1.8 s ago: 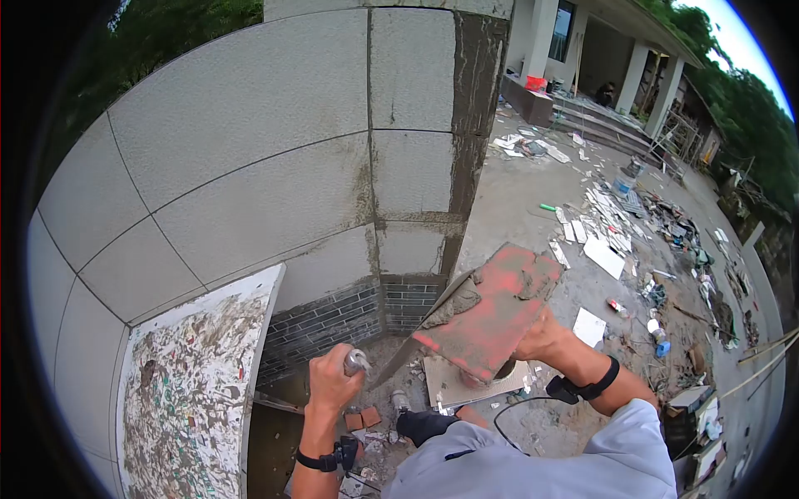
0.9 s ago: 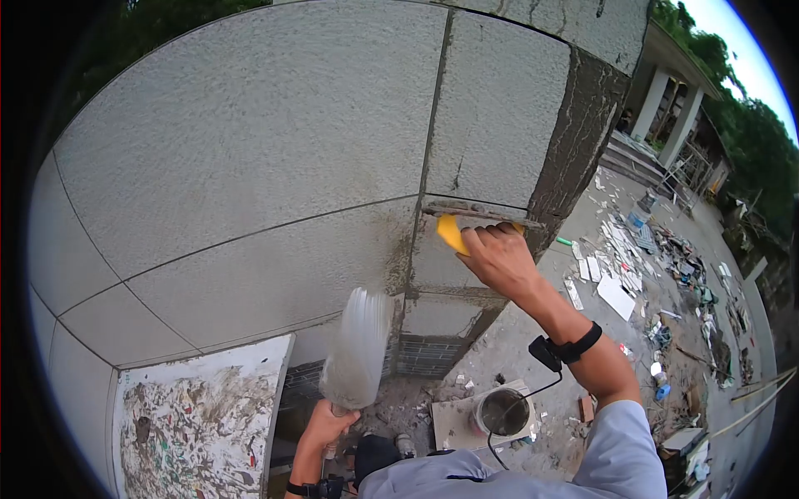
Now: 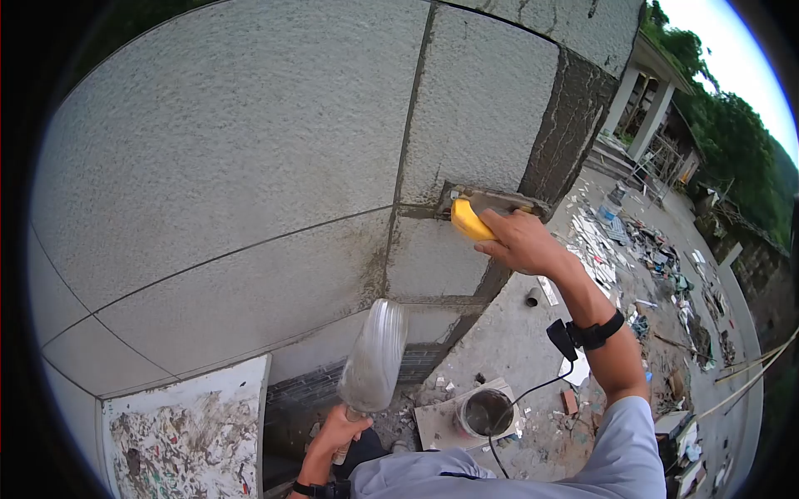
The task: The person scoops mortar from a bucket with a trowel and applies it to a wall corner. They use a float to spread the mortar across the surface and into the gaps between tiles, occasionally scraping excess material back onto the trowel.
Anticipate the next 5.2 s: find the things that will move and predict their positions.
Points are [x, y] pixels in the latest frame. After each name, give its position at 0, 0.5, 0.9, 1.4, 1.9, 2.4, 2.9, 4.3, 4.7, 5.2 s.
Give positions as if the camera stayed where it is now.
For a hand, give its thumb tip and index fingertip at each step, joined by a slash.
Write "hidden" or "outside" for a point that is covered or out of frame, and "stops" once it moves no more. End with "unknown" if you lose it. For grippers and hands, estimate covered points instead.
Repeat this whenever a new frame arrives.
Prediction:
metal trowel with wooden handle: [372, 364] [367, 357] [384, 358] [446, 360] [479, 368] [453, 389] [488, 403] [504, 414] [501, 407] [535, 392]
float with yellow handle and red base: [492, 213] [455, 242] [544, 242] [506, 358] [531, 402] [534, 401] [535, 435] [500, 443] [504, 447] [569, 413]
left hand: [370, 420]/[363, 417] [364, 409]/[359, 406] [383, 411]/[377, 409] [441, 418]/[433, 416] [460, 403]/[455, 399] [426, 410]/[426, 405] [470, 416]/[468, 405] [493, 411]/[496, 412] [479, 401]/[488, 399] [501, 414]/[502, 400]
right hand: [480, 248]/[492, 231] [437, 276]/[455, 260] [520, 269]/[537, 260] [518, 363]/[505, 367] [521, 421]/[528, 409] [524, 405]/[531, 404] [528, 435]/[532, 437] [494, 435]/[494, 445] [503, 443]/[501, 449] [556, 422]/[565, 415]

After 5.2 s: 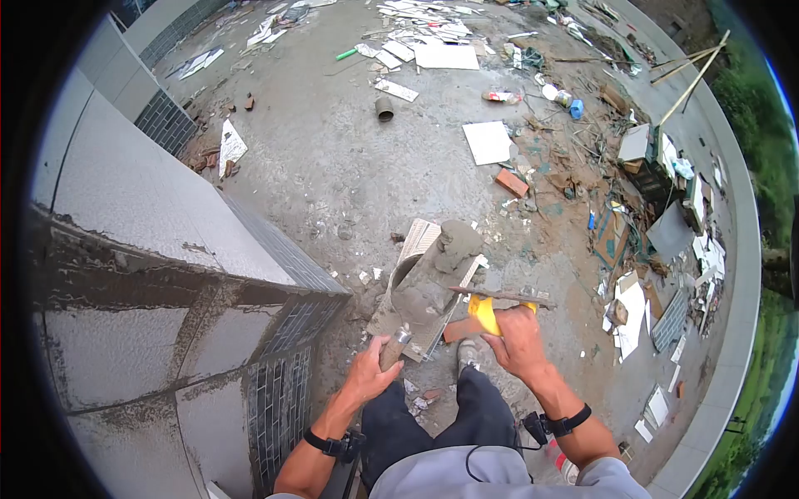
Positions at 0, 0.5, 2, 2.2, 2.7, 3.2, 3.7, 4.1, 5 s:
metal trowel with wooden handle: [427, 287] [466, 322] hidden [672, 474] [481, 470] [267, 470] [263, 448] [271, 445] [265, 450]
float with yellow handle and red base: [499, 303] [658, 328] hidden hidden [575, 456] outside outside [252, 488] hidden
left hand: [401, 364]/[388, 339] [453, 420]/[438, 412] outside outside outside outside outside outside/[309, 496] outside
right hand: [486, 334]/[494, 313] [625, 374]/[643, 370] unknown

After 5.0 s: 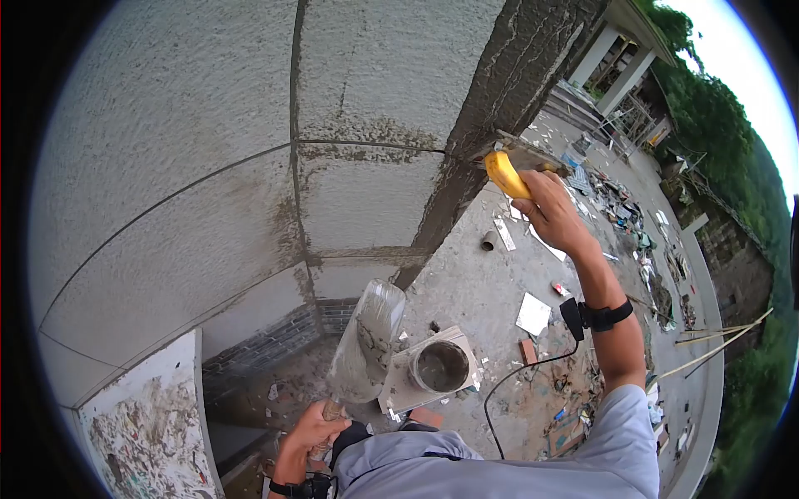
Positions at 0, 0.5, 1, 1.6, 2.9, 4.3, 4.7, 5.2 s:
metal trowel with wooden handle: [365, 353] [375, 344] [355, 337] [347, 340] [291, 341] [320, 309] [332, 298] [317, 295]
float with yellow handle and red base: [518, 168] [489, 167] [479, 175] [438, 158] [421, 268] [404, 359] [399, 342] outside
left hand: [350, 423]/[343, 420] [351, 416]/[345, 408] [336, 410]/[329, 406] [330, 412]/[323, 405] [298, 422]/[296, 413] [318, 397]/[312, 390] [326, 390]/[319, 386] [311, 388]/[304, 384]
right hand: [513, 205]/[517, 182] [489, 207]/[493, 182] [478, 215]/[488, 189] [430, 198]/[448, 176] [430, 284]/[423, 282] [409, 371]/[414, 362] [384, 353]/[409, 344] outside

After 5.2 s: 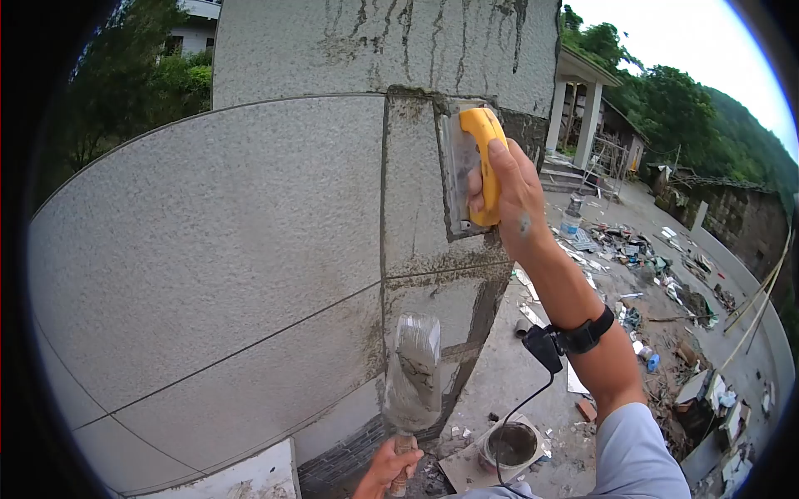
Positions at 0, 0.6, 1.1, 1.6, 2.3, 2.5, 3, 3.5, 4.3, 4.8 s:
metal trowel with wooden handle: [413, 384] [412, 390] [422, 386] [433, 392] [449, 356] [455, 352] [463, 355] [422, 361] [428, 368] [423, 369]
float with yellow handle and red base: [474, 167] [488, 154] [484, 145] [489, 105] [535, 313] [526, 331] [535, 350] [564, 184] [512, 158] [494, 137]
left hand: [421, 453]/[413, 454] [413, 453]/[406, 450] [421, 450]/[414, 449] [429, 452]/[423, 450] [444, 429]/[439, 428] [451, 424]/[445, 424] [457, 424]/[448, 422] [429, 434]/[421, 431] [427, 436]/[420, 432] [424, 442]/[416, 440]
right hand: [499, 142]/[481, 161] [513, 126]/[499, 145] [472, 163]/[487, 153] [472, 118]/[491, 111] [538, 312]/[543, 313] [528, 339]/[532, 333] [526, 361]/[539, 351] [589, 158]/[567, 167] [534, 135]/[522, 155] [484, 148]/[502, 145]

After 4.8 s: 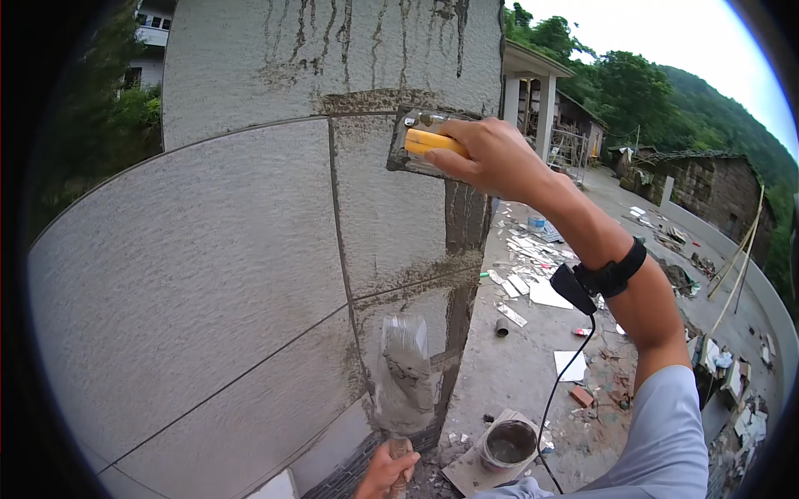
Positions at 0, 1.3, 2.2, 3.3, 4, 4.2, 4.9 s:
metal trowel with wooden handle: [404, 384] hidden [494, 334] [458, 368] [554, 350] [596, 343] [578, 415]
float with yellow handle and red base: [439, 146] [593, 335] [584, 322] [518, 137] [605, 292] [617, 310] [638, 350]
right hand: [430, 159]/[450, 153] [608, 329]/[592, 339] [585, 316]/[582, 320] [509, 135]/[515, 137] [613, 279]/[602, 288] [622, 298]/[613, 308] [634, 352]/[637, 353]

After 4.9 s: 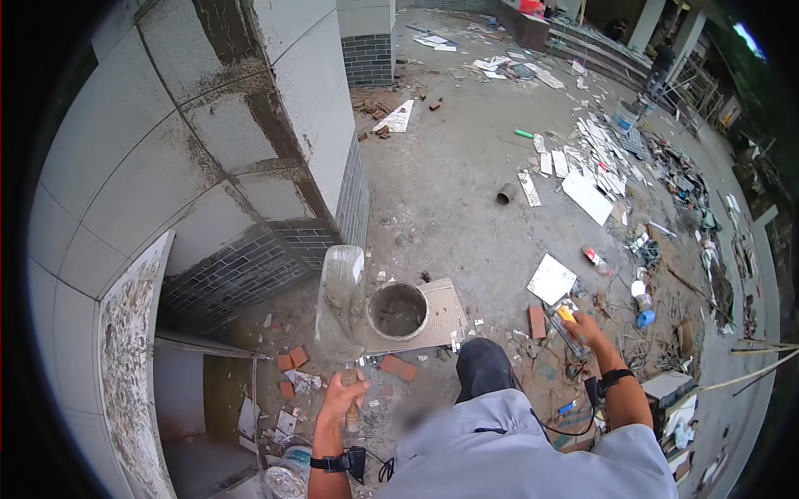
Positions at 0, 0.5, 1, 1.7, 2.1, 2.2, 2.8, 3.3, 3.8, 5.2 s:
metal trowel with wooden handle: [341, 314] [369, 263] [364, 299] [376, 225] [402, 166] [409, 158] [396, 122] [379, 96] [353, 71] [345, 94]
float with yellow handle and red base: [572, 324] [514, 222] outside outside outside outside outside outside [390, 6] outside
left hand: [368, 382]/[362, 381] [424, 317]/[419, 319] [449, 319]/[443, 324] [454, 212]/[447, 221] [472, 168]/[465, 176] [476, 161]/[471, 169] [458, 122]/[454, 129] [437, 93]/[434, 100] [411, 80]/[408, 86] [408, 98]/[407, 103]
right hand: [563, 322]/[568, 327] [514, 222]/[515, 221] outside outside outside outside outside [383, 4]/[365, 7] [415, 16]/[398, 7] outside

